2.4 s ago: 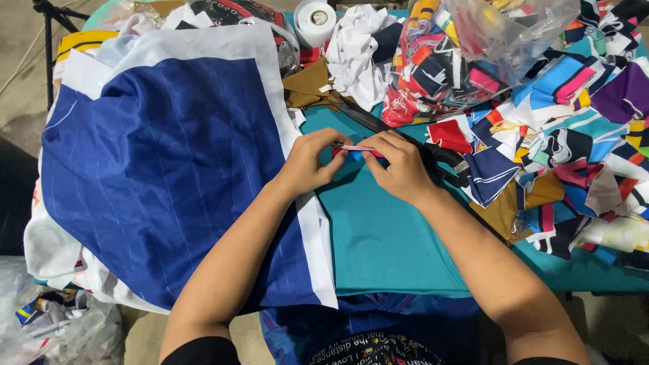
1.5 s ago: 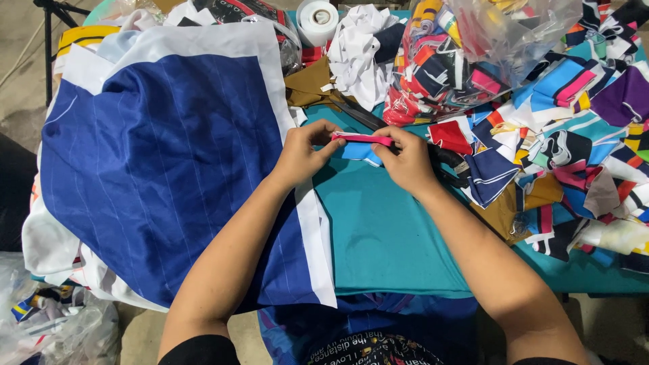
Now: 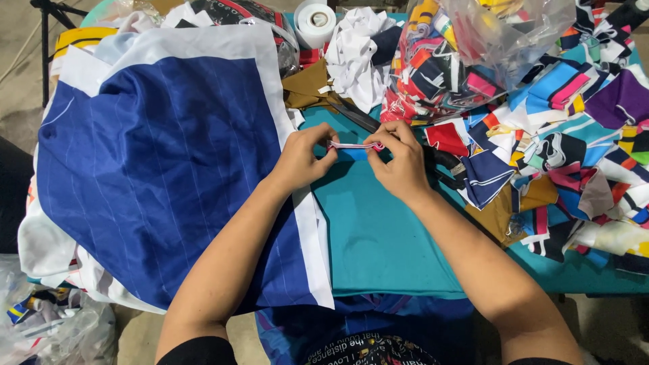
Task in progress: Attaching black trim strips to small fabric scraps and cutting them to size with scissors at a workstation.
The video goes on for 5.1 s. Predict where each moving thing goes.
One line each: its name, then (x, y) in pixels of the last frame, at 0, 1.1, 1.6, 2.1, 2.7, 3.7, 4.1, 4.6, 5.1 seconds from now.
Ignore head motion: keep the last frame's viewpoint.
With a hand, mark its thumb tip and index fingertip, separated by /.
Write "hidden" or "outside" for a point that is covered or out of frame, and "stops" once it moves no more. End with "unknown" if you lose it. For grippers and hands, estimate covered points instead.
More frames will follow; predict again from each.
blue fabric strip with pink edge: (355, 150) (363, 158) (353, 163) (351, 163) (347, 159) (363, 157) stops
left hand: (337, 147)/(337, 143) (347, 168)/(357, 164) (347, 166)/(358, 155) (346, 165)/(350, 146) (342, 143)/(346, 150) (352, 162)/(357, 154) (351, 157)/(353, 153) (354, 163)/(357, 142) (349, 158)/(351, 152)
right hand: (371, 148)/(368, 145) (369, 145)/(374, 138) (357, 155)/(361, 142) (354, 158)/(355, 150) (342, 165)/(345, 155) (366, 160)/(360, 150) (361, 156)/(357, 149) (360, 154)/(358, 150) (361, 152)/(359, 141)

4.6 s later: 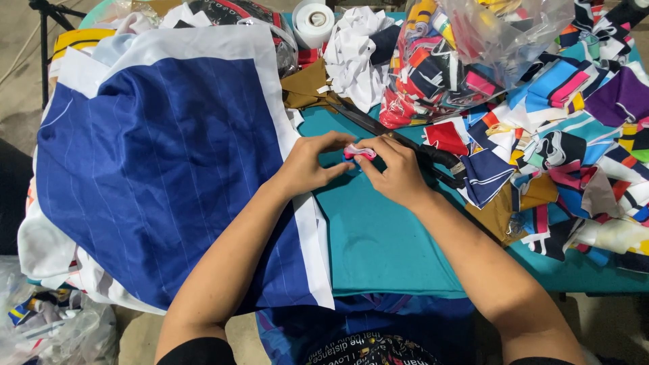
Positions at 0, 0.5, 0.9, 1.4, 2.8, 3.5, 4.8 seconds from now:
blue fabric strip with pink edge: (358, 155) (362, 157) (359, 161) (358, 160) (354, 165) (361, 168) (420, 118)
left hand: (353, 162)/(355, 141) (348, 158)/(350, 152) (348, 157)/(351, 153) (348, 152)/(352, 146) (353, 165)/(358, 154) (357, 171)/(358, 157) (345, 153)/(346, 152)
right hand: (358, 153)/(357, 149) (360, 152)/(358, 140) (356, 152)/(357, 147) (360, 151)/(357, 145) (366, 167)/(362, 159) (365, 167)/(358, 162) (435, 128)/(425, 124)

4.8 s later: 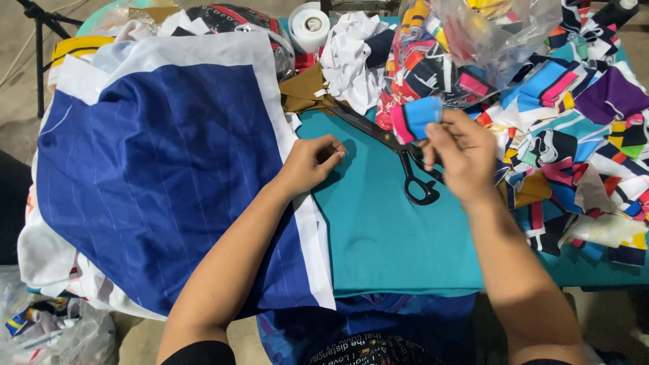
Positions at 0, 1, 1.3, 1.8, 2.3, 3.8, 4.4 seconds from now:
left hand: (342, 154)/(344, 153) (343, 156)/(345, 156) (346, 156)/(348, 155) (357, 167)/(362, 157) (361, 169)/(363, 170) (465, 241)/(492, 223) (457, 258)/(449, 246)
right hand: (430, 128)/(420, 124) (545, 4)/outside (389, 175)/(398, 165) (355, 190)/(358, 186) (356, 197)/(368, 193) (447, 260)/(420, 245) (449, 272)/(471, 286)

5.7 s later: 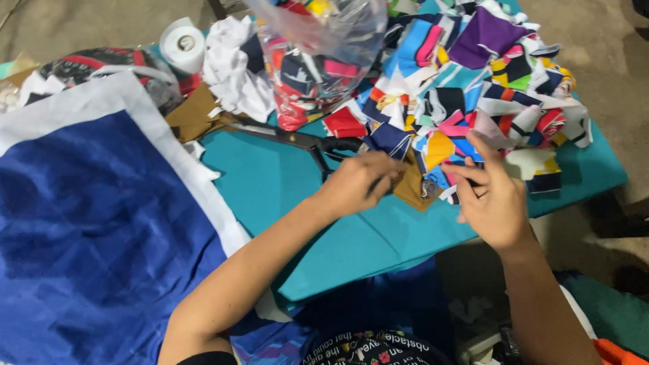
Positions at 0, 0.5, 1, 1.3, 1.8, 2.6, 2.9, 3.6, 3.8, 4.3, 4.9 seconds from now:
black fabric strip with white ends: (444, 104) (444, 104) (445, 110) (431, 116) (257, 136) (261, 200) (254, 194) (256, 168) (252, 172) (256, 169) (245, 197)
left hand: (396, 174)/(405, 171) (418, 116)/(428, 106) (424, 119)/(417, 119) (404, 128)/(399, 128) (231, 141)/(242, 147) (261, 172)/(262, 183) (252, 168)/(254, 171) (242, 180)/(246, 185) (251, 181)/(258, 192) (244, 157)/(258, 156) (223, 152)/(229, 143)
right hand: (460, 180)/(463, 143) (457, 170)/(453, 152) (479, 182)/(455, 145) (476, 165)/(459, 143) (436, 172)/(444, 140) (279, 200)/(244, 158) (266, 192)/(256, 170) (285, 151)/(282, 146) (280, 147)/(275, 137) (252, 177)/(256, 170) (250, 210)/(233, 205)

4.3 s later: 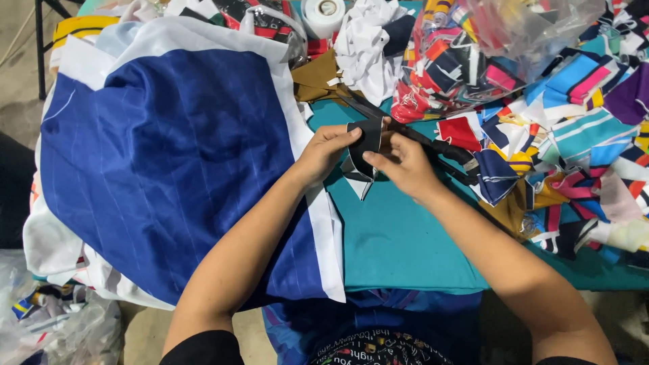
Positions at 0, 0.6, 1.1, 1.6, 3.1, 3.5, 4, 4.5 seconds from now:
black fabric strip with white ends: (365, 147) (385, 170) (384, 184) (399, 171) (379, 162) (372, 167) (388, 159) (393, 166)
left hand: (356, 132)/(370, 135) (349, 121)/(356, 114) (380, 157)/(375, 111) (358, 143)/(361, 140) (358, 158)/(369, 151) (358, 152)/(364, 150) (360, 156)/(373, 162) (371, 163)/(385, 167)
right hand: (363, 154)/(365, 148) (387, 185)/(371, 174) (367, 158)/(363, 159) (391, 167)/(384, 166) (365, 165)/(363, 149) (366, 164)/(365, 151) (385, 153)/(376, 145) (392, 159)/(382, 154)

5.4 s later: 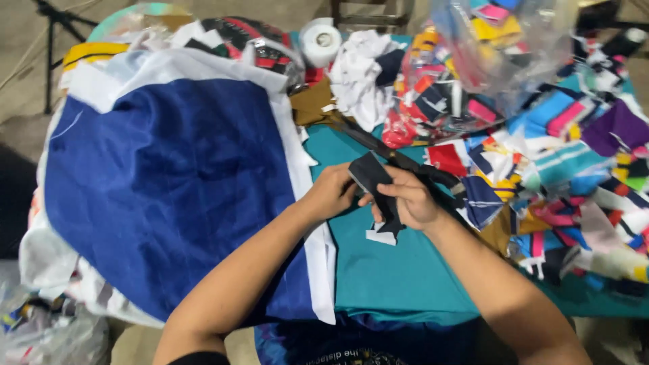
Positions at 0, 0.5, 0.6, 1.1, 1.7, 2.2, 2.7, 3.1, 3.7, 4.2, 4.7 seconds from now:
black fabric strip with white ends: (375, 184) (377, 183) (376, 178) (358, 186) (365, 197) (365, 197) (366, 198) (367, 194) (363, 184) (363, 189) (367, 184)
left hand: (358, 182)/(368, 181) (351, 169)/(358, 177) (349, 165)/(353, 177) (352, 152)/(344, 172) (363, 162)/(350, 178) (362, 164)/(363, 172) (360, 171)/(362, 177) (355, 170)/(361, 174) (349, 156)/(348, 160) (356, 166)/(355, 157) (359, 165)/(357, 152)
right hand: (378, 187)/(363, 177) (379, 180)/(363, 168) (379, 176)/(365, 165) (383, 206)/(375, 192) (391, 195)/(383, 171) (379, 157)/(398, 184) (387, 154)/(388, 124) (358, 172)/(362, 149) (381, 186)/(378, 164) (371, 173)/(374, 160) (359, 172)/(370, 157)

